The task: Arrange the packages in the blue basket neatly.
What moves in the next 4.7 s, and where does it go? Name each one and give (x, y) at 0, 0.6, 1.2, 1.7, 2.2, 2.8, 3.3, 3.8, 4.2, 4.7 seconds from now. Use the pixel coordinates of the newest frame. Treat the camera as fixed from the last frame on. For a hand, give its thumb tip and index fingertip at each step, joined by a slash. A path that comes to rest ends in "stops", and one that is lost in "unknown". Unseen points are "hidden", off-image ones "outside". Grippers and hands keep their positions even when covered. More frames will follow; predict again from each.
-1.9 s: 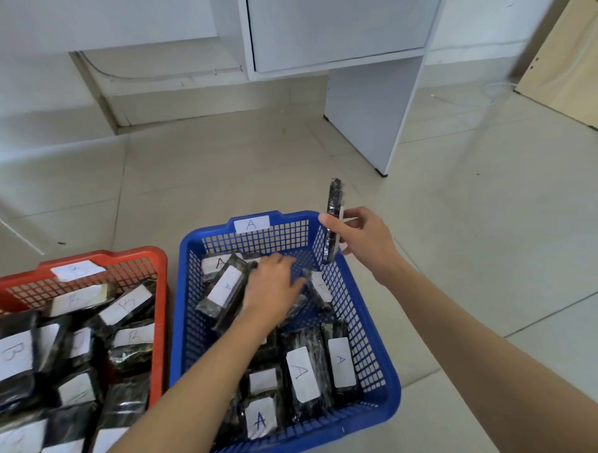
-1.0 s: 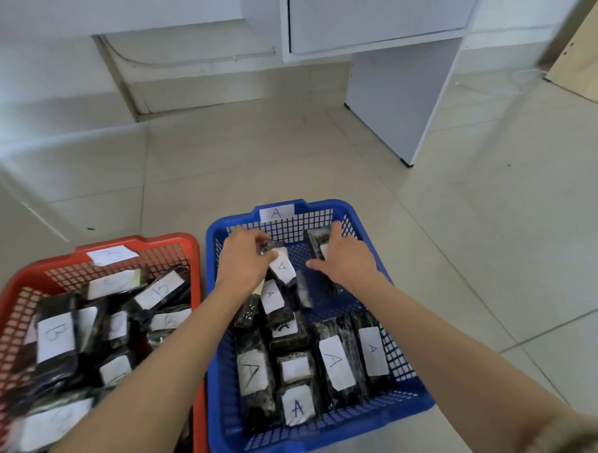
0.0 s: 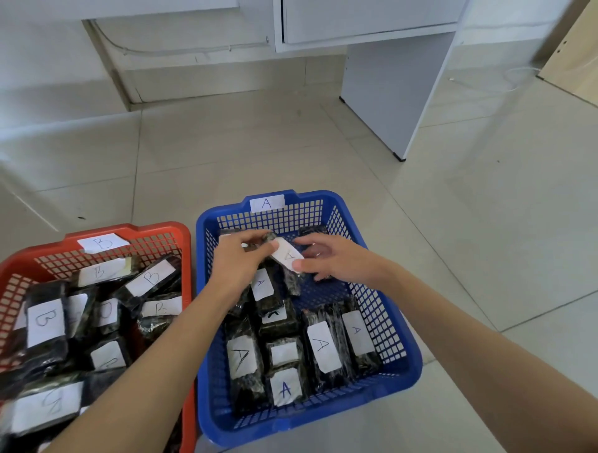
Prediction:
flat black package labeled A: (314, 236) (314, 236) (314, 236) (316, 248) (308, 252) (349, 224) (318, 231) (322, 233) stops
small black package with tapered A label: (285, 254) (354, 244) (317, 327) (321, 333) stops
large black package labeled A: (325, 347) (327, 346) (249, 249) (249, 230) (235, 235) (316, 246) hidden hidden hidden hidden
oblong black package labeled A: (236, 263) (236, 263) (236, 263) (236, 263) (236, 263) (236, 263) (236, 263) (236, 263) (249, 244) (242, 255)
thin black package with yellow A label: (246, 282) (246, 282) (246, 282) (246, 282) (246, 282) (246, 282) (246, 282) (246, 282) (246, 282) (295, 261)
left hand: (277, 241)/(275, 230) (337, 356)/(317, 292) (248, 232)/(234, 232) (238, 211)/(224, 215) (222, 220)/(212, 224) (313, 220)/(302, 224) (293, 223)/(309, 233) (312, 235)/(315, 230) (251, 241)/(249, 229) (240, 268)/(226, 248)
right hand: (293, 263)/(291, 247) (349, 254)/(356, 242) (313, 332)/(311, 299) (308, 267)/(324, 253) (302, 273)/(319, 253) (337, 246)/(352, 228) (311, 269)/(323, 250) (327, 259)/(325, 233) (295, 284)/(298, 253) (295, 275)/(310, 257)

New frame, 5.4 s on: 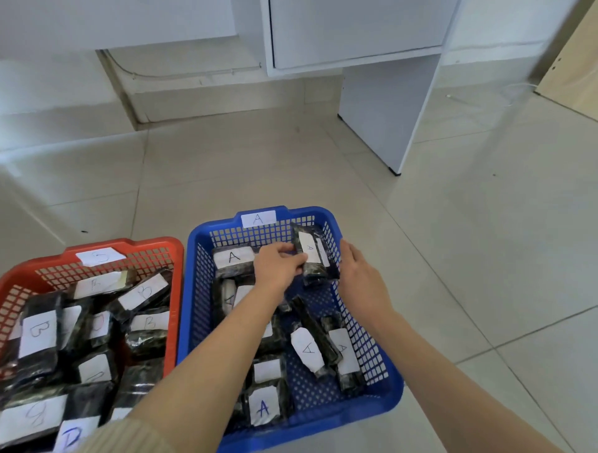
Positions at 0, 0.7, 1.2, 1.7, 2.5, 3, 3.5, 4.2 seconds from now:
wide black package labeled A: (234, 259) (234, 259) (234, 259) (230, 263) (324, 233) (310, 230) (256, 250) (263, 246)
short black package labeled A: hidden hidden (225, 236) (203, 248) (281, 255) (273, 256) hidden hidden
left hand: (305, 254)/(294, 247) (299, 237)/(290, 230) (213, 239)/(212, 234) (191, 256)/(191, 242) (266, 268)/(270, 257) (249, 247)/(253, 241) (210, 261)/(186, 230) (202, 271)/(188, 230)
right hand: (349, 274)/(344, 235) (339, 272)/(339, 239) (269, 270)/(270, 263) (250, 261)/(267, 253) (335, 232)/(337, 229) (331, 227)/(340, 213) (272, 256)/(262, 238) (270, 263)/(253, 247)

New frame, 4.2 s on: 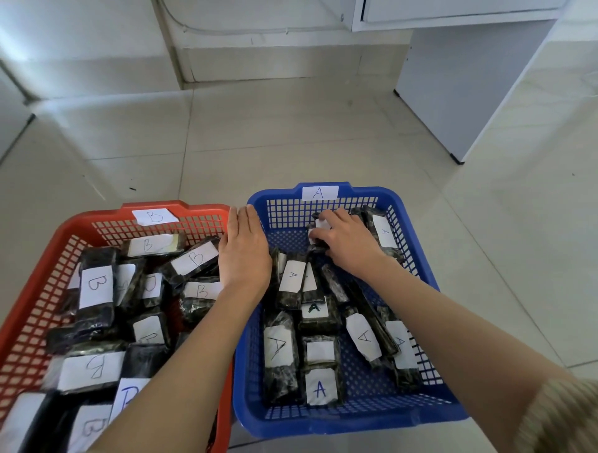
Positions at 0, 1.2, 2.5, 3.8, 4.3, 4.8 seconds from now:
long olive-black package labeled A: (279, 350) (279, 350) (346, 224) (342, 236) (270, 240) (266, 234)
medium black package labeled A: (279, 267) (281, 281) (271, 244) (276, 249) (274, 268) (274, 268)
left hand: (255, 243)/(245, 199) (264, 261)/(261, 258) (282, 236)/(275, 227) (277, 261)/(269, 209) (252, 234)/(239, 207) (250, 235)/(238, 207)
right hand: (324, 244)/(307, 225) (269, 276)/(267, 254) (346, 210)/(356, 199) (351, 223)/(362, 202) (272, 221)/(285, 212) (266, 240)/(276, 227)

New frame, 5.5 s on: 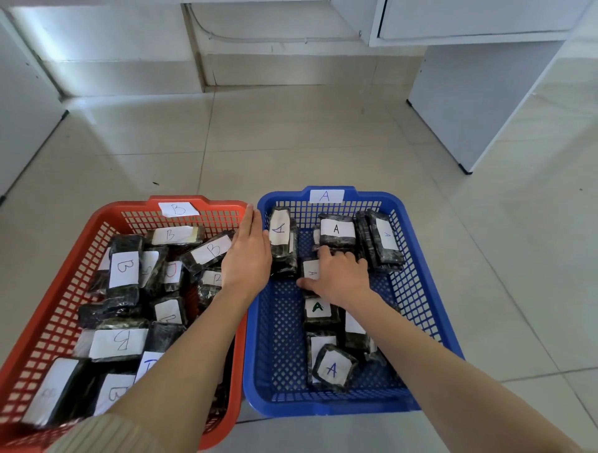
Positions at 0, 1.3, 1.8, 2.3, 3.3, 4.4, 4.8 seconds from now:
slim black package labeled A: (312, 272) (379, 237) (371, 228) (334, 281) (319, 268) hidden hidden
tiny narrow wrapped package: hidden hidden (331, 300) (327, 318) (292, 236) (309, 251) (303, 247)
left hand: (262, 233)/(254, 208) (361, 284)/(349, 264) (333, 295)/(334, 289) (321, 315)/(322, 308) (282, 236)/(278, 224) (275, 236)/(266, 210) (275, 241)/(262, 215)
right hand: (297, 278)/(323, 251) (394, 250)/(379, 229) (378, 240)/(371, 223) (348, 277)/(345, 267) (325, 273)/(325, 256) (314, 254)/(313, 249) (300, 253)/(304, 240)

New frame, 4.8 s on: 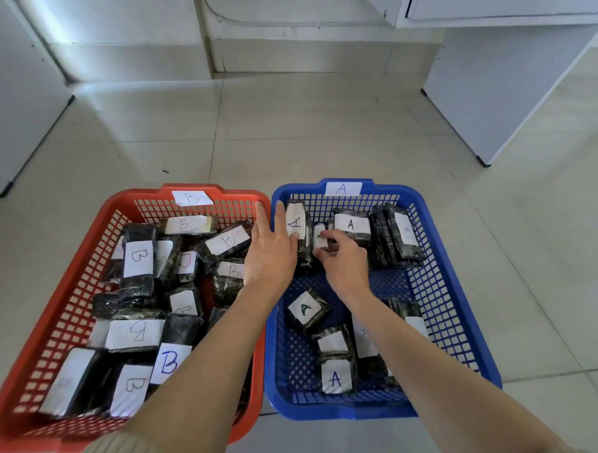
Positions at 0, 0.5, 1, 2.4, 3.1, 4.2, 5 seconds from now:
square black package with green A: (306, 309) (306, 309) (306, 309) (306, 309) (302, 309) (359, 217) (357, 206)
slim black package labeled A: hidden hidden hidden (333, 264) (347, 261) stops
left hand: (292, 232)/(278, 206) (282, 235)/(279, 219) (279, 241)/(278, 225) (303, 230)/(274, 196) (300, 230)/(275, 204) (353, 226)/(352, 193) (363, 233)/(359, 198)
right hand: (317, 245)/(321, 232) (333, 265)/(326, 248) (341, 274)/(334, 260) (342, 270)/(326, 244) (290, 321)/(309, 282) (387, 255)/(397, 224) (398, 255)/(395, 217)

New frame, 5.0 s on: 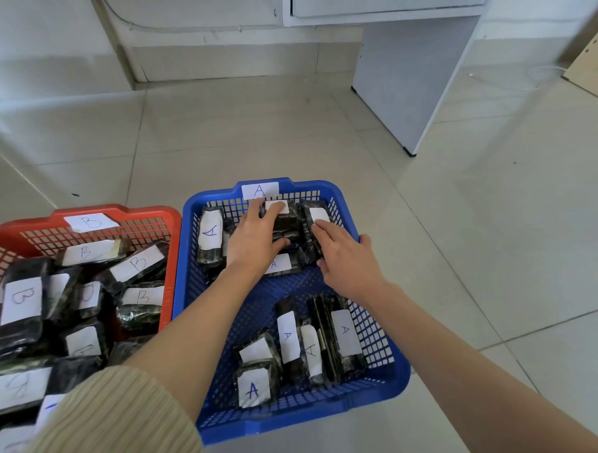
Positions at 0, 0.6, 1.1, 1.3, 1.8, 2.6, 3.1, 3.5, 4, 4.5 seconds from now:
thin black package with yellow A label: (325, 338) (325, 338) (325, 338) (325, 338) (321, 355) (343, 283) (344, 303) (305, 271) (288, 273) (289, 286)
long narrow black package labeled A: (289, 337) (289, 337) (289, 337) (289, 337) (281, 358) (273, 291) (305, 287) (305, 294) stops
left hand: (287, 236)/(279, 202) (282, 239)/(277, 203) (282, 238)/(276, 203) (281, 242)/(274, 204) (301, 332)/(282, 308) (254, 291)/(244, 284) (285, 283)/(266, 276) (278, 272)/(275, 271) (267, 279)/(263, 263) (267, 284)/(258, 268)
right hand: (321, 256)/(314, 217) (331, 243)/(339, 209) (316, 258)/(341, 209) (318, 257)/(342, 210) (310, 302)/(313, 295) (351, 238)/(353, 223) (349, 263)/(350, 250) (340, 246)/(350, 245) (346, 256)/(346, 250) (332, 261)/(322, 231)

